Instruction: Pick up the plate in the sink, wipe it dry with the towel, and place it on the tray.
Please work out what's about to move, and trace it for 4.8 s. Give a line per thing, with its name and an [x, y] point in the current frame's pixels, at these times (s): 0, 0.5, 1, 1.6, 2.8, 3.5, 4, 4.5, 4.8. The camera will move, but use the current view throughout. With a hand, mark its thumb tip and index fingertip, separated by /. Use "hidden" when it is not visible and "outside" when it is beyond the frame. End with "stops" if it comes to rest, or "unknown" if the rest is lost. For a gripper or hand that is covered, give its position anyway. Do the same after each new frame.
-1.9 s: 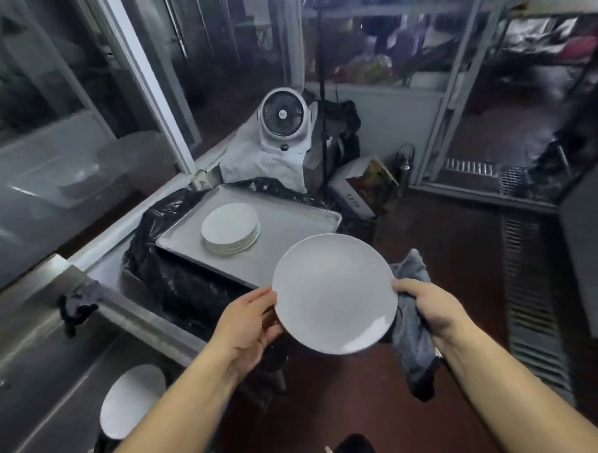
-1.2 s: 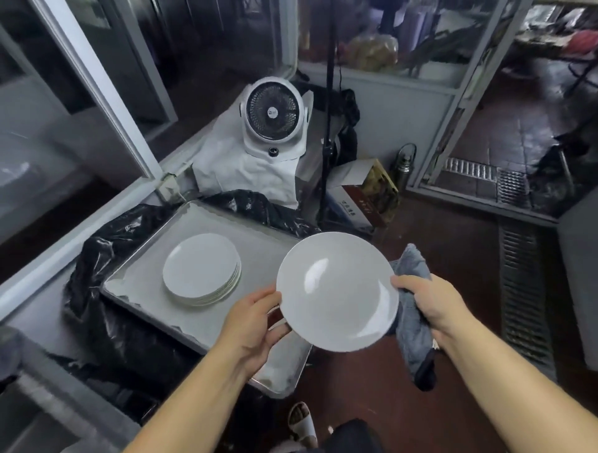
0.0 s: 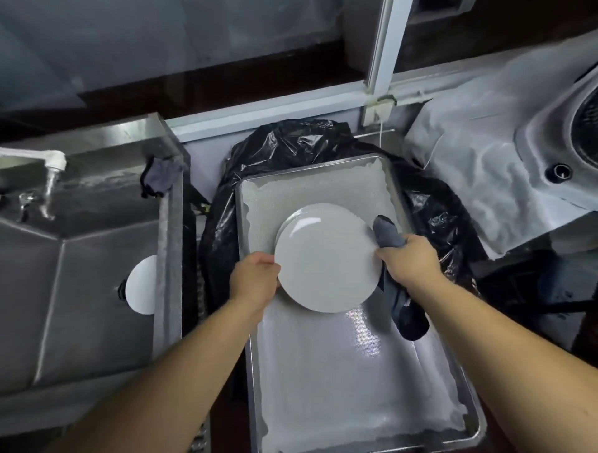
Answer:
white round plate: [329, 259] [322, 245] [322, 245] [323, 259] hidden hidden hidden hidden hidden
gray and purple towel: [399, 283] [386, 272] [388, 277] [398, 342] outside [81, 356] [86, 344] [140, 326] [158, 324]
left hand: [276, 271]/[281, 261] [270, 254]/[282, 256] [270, 254]/[274, 251] [251, 333]/[253, 314] outside outside [2, 347]/[18, 339] [95, 318]/[105, 315] [123, 303]/[123, 307]
right hand: [383, 255]/[385, 258] [377, 244]/[375, 248] [377, 243]/[379, 248] [367, 292]/[378, 298] outside [52, 335]/[66, 334] [82, 318]/[91, 312] [140, 301]/[152, 301] [162, 297]/[173, 299]

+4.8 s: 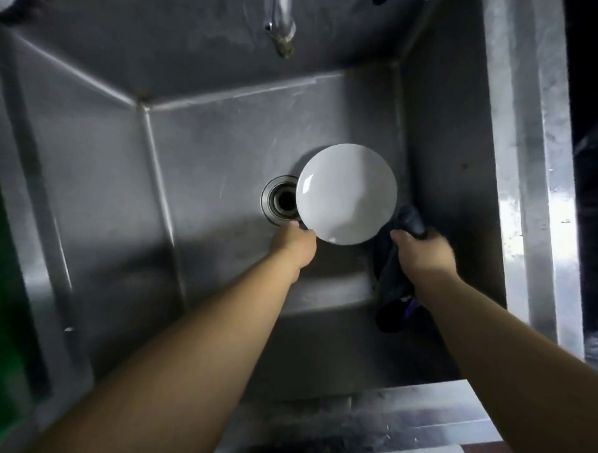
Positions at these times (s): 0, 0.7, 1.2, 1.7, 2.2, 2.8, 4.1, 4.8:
white round plate: [346, 194] [348, 194] [320, 219] [251, 316] hidden hidden hidden hidden
gray and purple towel: [396, 271] [400, 285] [403, 310] [396, 372] hidden hidden hidden hidden
left hand: [310, 231]/[311, 236] [314, 226]/[314, 220] [297, 239]/[294, 231] [225, 352]/[230, 310] unknown
right hand: [396, 228]/[405, 230] [399, 243]/[404, 245] [403, 263]/[412, 265] [398, 327]/[399, 258] unknown

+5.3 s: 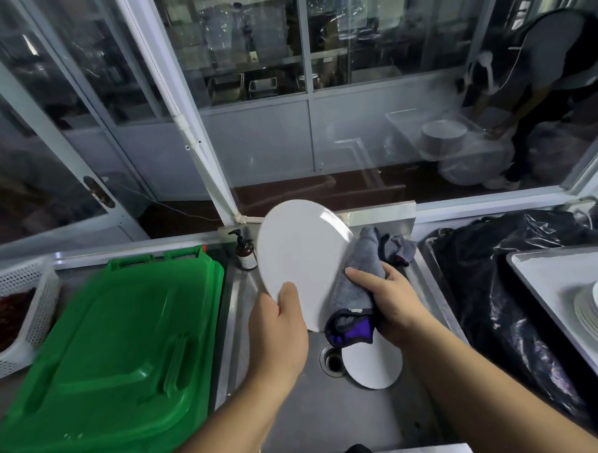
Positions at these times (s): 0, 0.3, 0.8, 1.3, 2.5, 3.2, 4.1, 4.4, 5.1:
white round plate: [310, 266] [320, 274] [331, 277] [325, 273] [318, 271] [317, 268] [322, 265] [320, 270] [325, 280]
gray and purple towel: [356, 290] [372, 283] [365, 304] [353, 305] [362, 293] [362, 295] [359, 296] [350, 315] [351, 317]
left hand: [289, 287]/[298, 294] [291, 257]/[303, 262] [320, 279]/[319, 283] [294, 267]/[319, 270] [272, 239]/[298, 245] [267, 239]/[298, 235] [279, 252]/[305, 251] [288, 276]/[308, 263] [286, 281]/[306, 270]
right hand: [345, 274]/[345, 270] [358, 268]/[357, 269] [360, 286]/[354, 288] [350, 280]/[348, 292] [354, 271]/[356, 273] [352, 274]/[354, 276] [352, 275]/[350, 280] [343, 290]/[336, 292] [354, 295]/[368, 293]

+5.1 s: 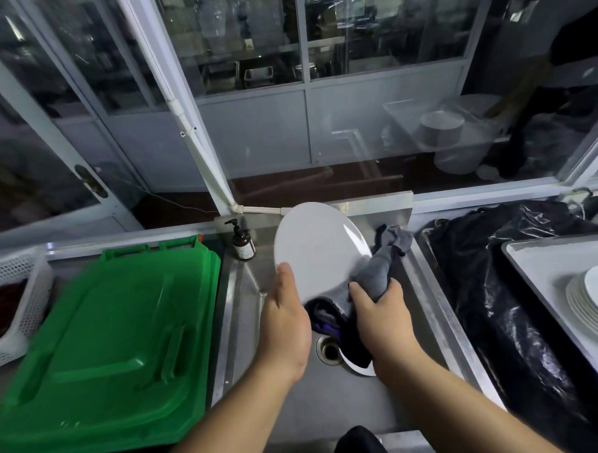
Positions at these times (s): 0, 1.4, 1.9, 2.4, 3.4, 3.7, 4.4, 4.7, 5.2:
white round plate: [325, 266] [330, 275] [333, 286] [320, 288] [321, 292] [322, 290] [328, 275] [325, 281] [330, 274]
gray and purple towel: [350, 304] [369, 307] [369, 336] [365, 337] [380, 308] [380, 312] [381, 308] [388, 294] [389, 307]
left hand: [286, 265]/[307, 255] [362, 308]/[332, 267] [313, 282]/[307, 260] [274, 284]/[285, 280] [285, 284]/[286, 272] [285, 287]/[287, 273] [320, 292]/[308, 273] [288, 259]/[295, 252] [303, 269]/[301, 258]
right hand: [353, 282]/[367, 279] [352, 256]/[335, 262] [369, 269]/[349, 269] [373, 267]/[348, 276] [373, 270]/[375, 276] [372, 266]/[366, 271] [373, 268]/[358, 271] [376, 253]/[357, 256] [378, 266]/[358, 264]

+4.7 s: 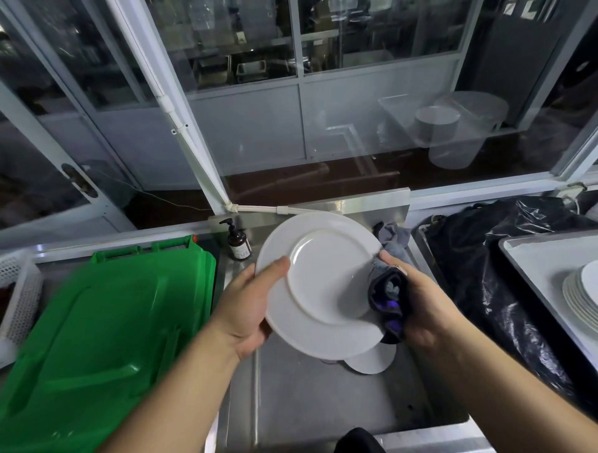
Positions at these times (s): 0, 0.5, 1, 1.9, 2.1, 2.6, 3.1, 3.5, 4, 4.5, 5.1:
white round plate: [325, 285] [329, 277] [324, 270] [327, 261] [331, 263] [330, 274] [332, 285] [327, 269] [345, 265] [355, 293] [344, 266]
gray and purple towel: [390, 297] [390, 310] [381, 304] [387, 298] [389, 303] [393, 298] [402, 299] [370, 309] [373, 284] [361, 263] [355, 309]
left hand: [286, 263]/[293, 255] [302, 273]/[300, 260] [292, 259]/[300, 248] [291, 263]/[296, 247] [312, 283]/[316, 258] [282, 256]/[295, 248] [289, 259]/[301, 252] [307, 266]/[315, 267] [344, 277]/[351, 282] [345, 307]/[346, 310] [335, 319]/[343, 320]
right hand: [377, 255]/[357, 258] [379, 267]/[358, 265] [367, 265]/[342, 264] [371, 262]/[350, 255] [381, 263]/[358, 255] [378, 263]/[358, 249] [387, 254]/[370, 254] [360, 276]/[351, 267] [376, 265]/[372, 242] [348, 230]/[342, 222] [349, 289]/[344, 288]

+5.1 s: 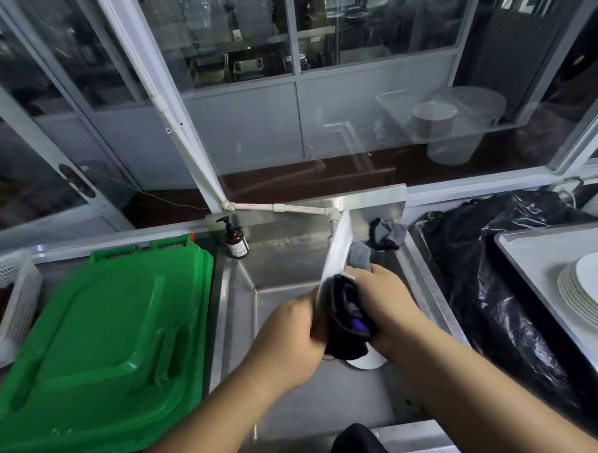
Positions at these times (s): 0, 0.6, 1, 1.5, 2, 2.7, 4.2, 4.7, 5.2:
white round plate: [336, 262] [345, 273] [350, 263] [348, 288] [377, 314] outside outside outside outside
gray and purple towel: [349, 304] [396, 313] [412, 312] [422, 328] [460, 385] outside outside outside outside
left hand: [328, 314]/[335, 314] [318, 329]/[339, 290] [345, 298]/[330, 259] [289, 299]/[301, 292] [317, 291]/[334, 291] outside outside outside outside
right hand: [343, 285]/[337, 283] [381, 270]/[362, 273] [396, 272]/[379, 268] [391, 294]/[384, 261] [450, 332]/[439, 307] outside outside outside outside

